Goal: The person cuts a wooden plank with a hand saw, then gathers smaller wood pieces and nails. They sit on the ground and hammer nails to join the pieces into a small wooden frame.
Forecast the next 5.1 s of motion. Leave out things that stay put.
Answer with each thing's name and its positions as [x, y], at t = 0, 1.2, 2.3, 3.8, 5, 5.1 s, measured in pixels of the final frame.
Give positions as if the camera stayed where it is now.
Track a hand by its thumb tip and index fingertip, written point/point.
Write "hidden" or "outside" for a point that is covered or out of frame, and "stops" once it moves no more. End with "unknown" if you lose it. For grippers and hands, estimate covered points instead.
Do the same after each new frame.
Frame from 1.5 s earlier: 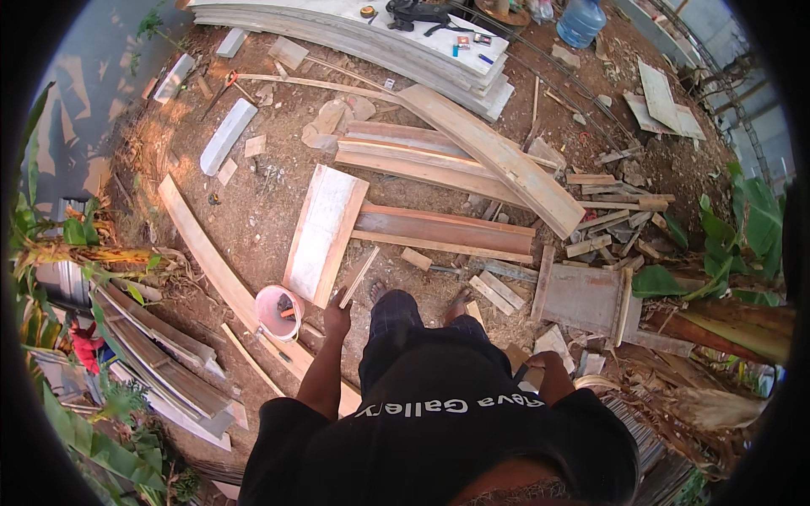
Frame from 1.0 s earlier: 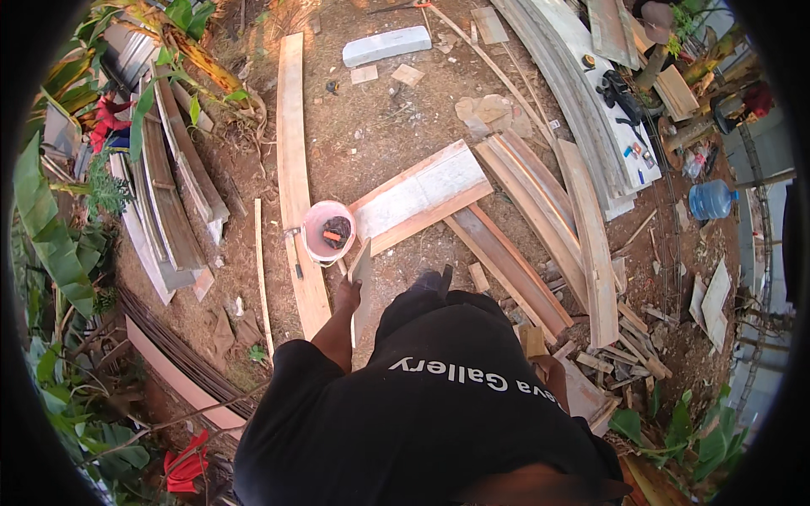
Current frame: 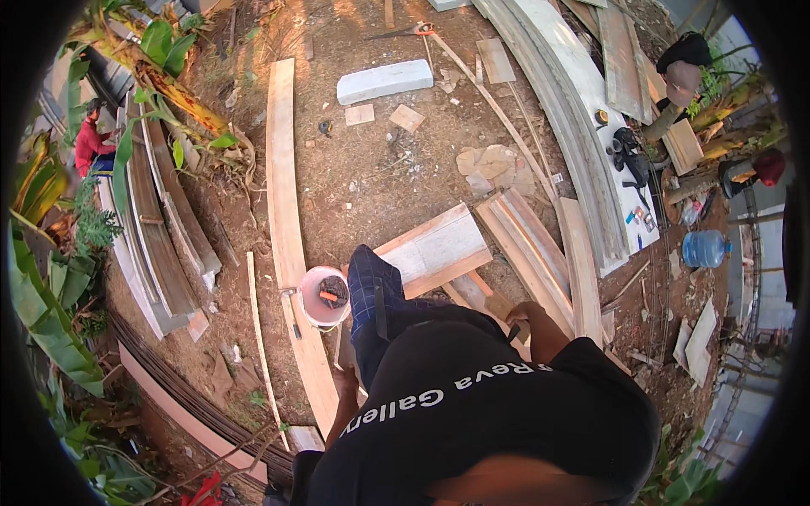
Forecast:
pale plywood panel: [343, 348] [327, 87] [506, 47] [502, 53] [410, 136] [409, 136]
plywood panel with a reddish-brown edge: [495, 59] [495, 59] [495, 59] [516, 68] [431, 144] [431, 142]
flat yellowish wood strip: [502, 312] [430, 189] [381, 147] [360, 88] [281, 230] [287, 233]
thick brown wood batten: hidden hidden [329, 161] [335, 119] [283, 252] [291, 256]
left hand: [352, 362]/[345, 362] [336, 64]/[337, 66] [491, 56]/[495, 60] [506, 48]/[512, 52] [416, 116]/[429, 119] [411, 117]/[425, 119]
right hand: [507, 326]/[516, 321] [426, 208]/[432, 219] [376, 120]/[375, 144] [348, 76]/[343, 81] [271, 215]/[270, 233] [272, 220]/[272, 238]

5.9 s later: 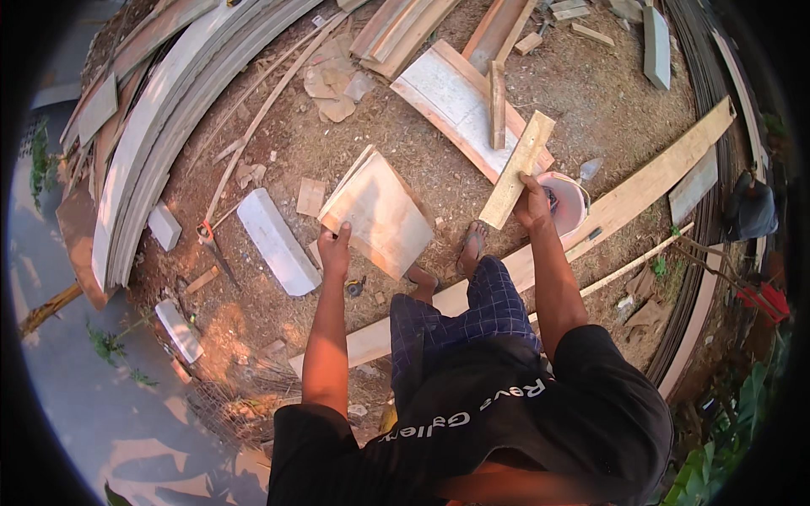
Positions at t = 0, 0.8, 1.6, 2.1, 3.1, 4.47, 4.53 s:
pale plywood panel: [377, 218] [359, 216] [333, 201] [424, 209] stops
plywood panel with a reddish-brown edge: [353, 175] [379, 195] [353, 214] stops
flat yellowish wood strip: [518, 170] [416, 159] [435, 160] stops
left hand: [346, 226]/[340, 219] [318, 208]/[318, 206] [281, 195]/[286, 186] [389, 180]/[387, 177] [397, 186]/[390, 180] stops
right hand: [517, 174]/[510, 166] [417, 164]/[418, 157] [386, 180]/[386, 172] [437, 201]/[438, 189] [437, 196]/[436, 188] stops

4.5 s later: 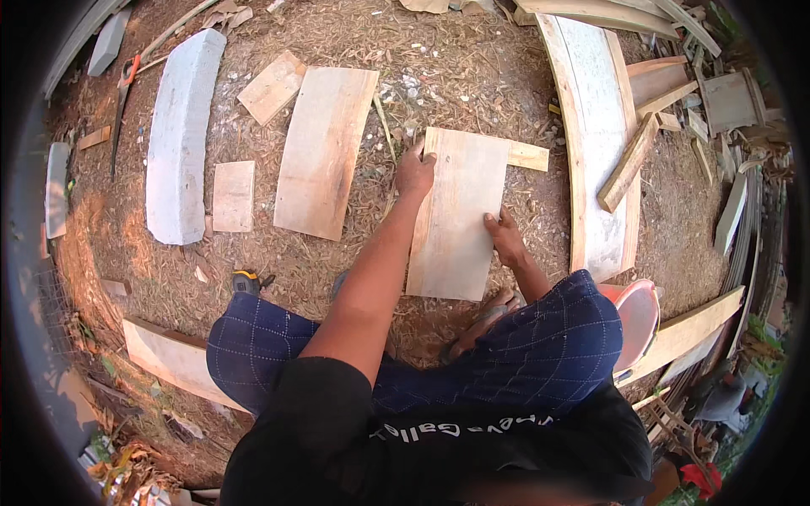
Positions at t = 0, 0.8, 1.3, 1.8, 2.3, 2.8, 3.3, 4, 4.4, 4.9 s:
left hand: [431, 156]/[420, 142] [416, 163]/[405, 150] [408, 150]/[394, 132] [358, 105]/[342, 90] [272, 97]/[270, 69] [285, 113]/[277, 84] [283, 117]/[275, 89] [304, 116]/[300, 86] [330, 104]/[328, 73] [336, 111]/[344, 81]
right hand: [486, 215]/[485, 204] [478, 220]/[477, 208] [506, 229]/[510, 214] [596, 313]/[591, 313] [591, 303]/[587, 304] [598, 297]/[594, 299] [598, 296]/[597, 295] [597, 295]/[596, 290] [608, 306]/[605, 309] [627, 305]/[621, 300]

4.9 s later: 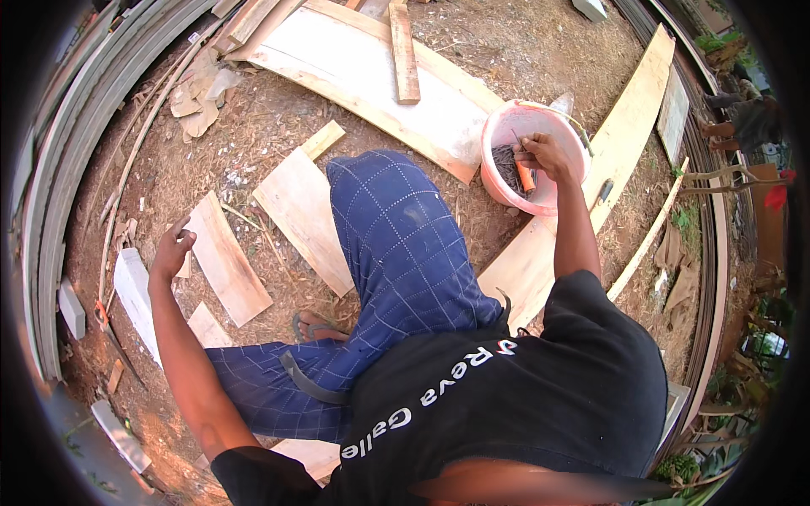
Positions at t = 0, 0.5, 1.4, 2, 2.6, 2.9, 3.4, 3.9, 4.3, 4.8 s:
claw hammer with yellow handle: [599, 202] [599, 202] [587, 219] [617, 238] [341, 150] [298, 135] [308, 145] [215, 94] [285, 123] [303, 113]
steel nail: [516, 139] [422, 59] [237, 171] [283, 165] [287, 160] stops
left hand: [194, 238]/[189, 219] [304, 106]/[304, 89] [248, 162]/[249, 159] [295, 161]/[293, 161] [302, 160]/[299, 159] [304, 158]/[301, 157] [305, 164]/[300, 159] [295, 166]/[293, 167] stops
right hand: [524, 139]/[519, 141] [432, 68]/[423, 63] [602, 192]/[602, 183] [595, 250]/[592, 238] [371, 164]/[372, 150] [320, 146]/[318, 131] [330, 152]/[328, 138] [291, 74]/[282, 49] [315, 133]/[313, 115] [333, 124]/[338, 121]

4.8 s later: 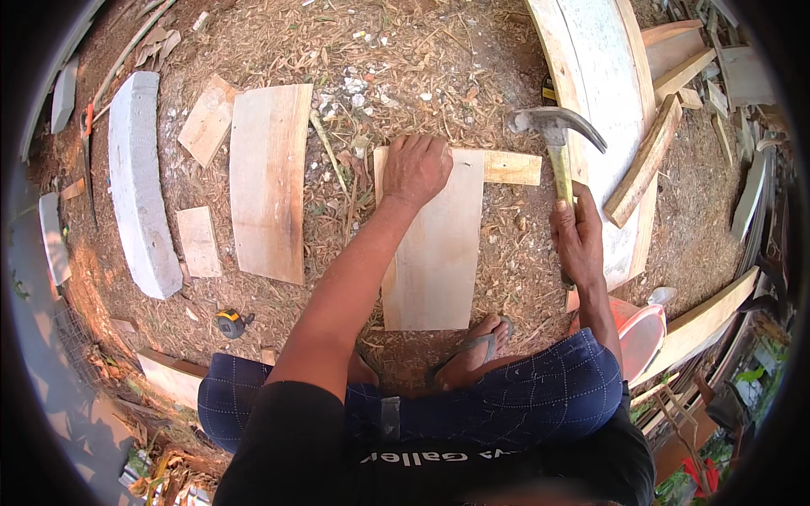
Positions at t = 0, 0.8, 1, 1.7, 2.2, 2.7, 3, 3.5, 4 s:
claw hammer with yellow handle: [559, 167] [514, 147] [522, 150] [483, 114] [426, 119] [542, 140] [538, 155] [581, 212] [519, 192]
right hand: [559, 198]/[559, 185] [532, 169]/[530, 157] [534, 177]/[532, 164] [504, 128]/[497, 114] [449, 125]/[434, 114] [548, 171]/[552, 152] [544, 180]/[543, 168] [551, 221]/[567, 191] [529, 219]/[535, 205]

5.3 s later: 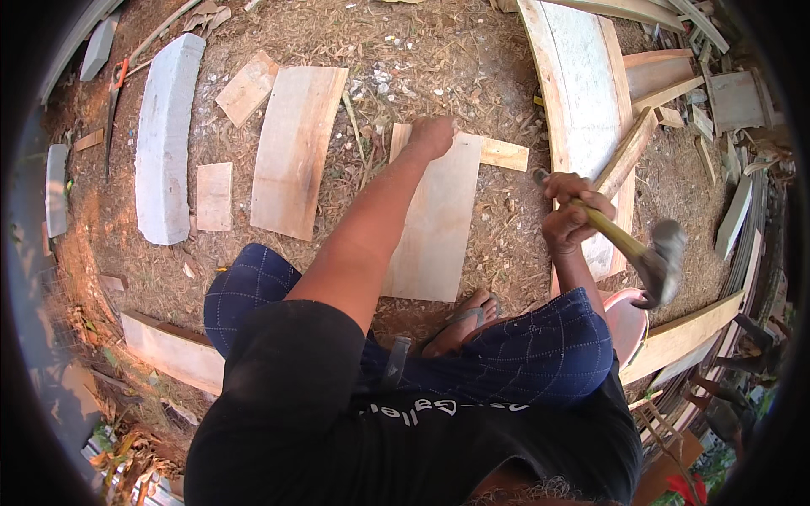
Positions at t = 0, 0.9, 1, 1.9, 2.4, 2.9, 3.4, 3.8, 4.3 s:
claw hammer with yellow handle: [615, 235] [638, 237] [592, 222] hidden hidden [487, 214] [487, 214] [491, 213] [488, 224]
steel nail: hidden hidden hidden hidden hidden [623, 261] [482, 195] [388, 138] [389, 145]
left hand: [454, 132]/[447, 131] [444, 133]/[439, 132] [448, 130]/[444, 130] [335, 48]/[340, 41] [224, 128]/[226, 121] [427, 106]/[431, 96] [491, 196]/[489, 191] [403, 138]/[399, 137] [391, 147]/[393, 142]
right hand: [577, 218]/[585, 188] [571, 200]/[570, 172] [540, 201]/[546, 181] [594, 314]/[592, 314] [577, 298]/[575, 297] [625, 261]/[626, 254] [501, 197]/[500, 196] [493, 220]/[504, 202] [494, 233]/[502, 220]

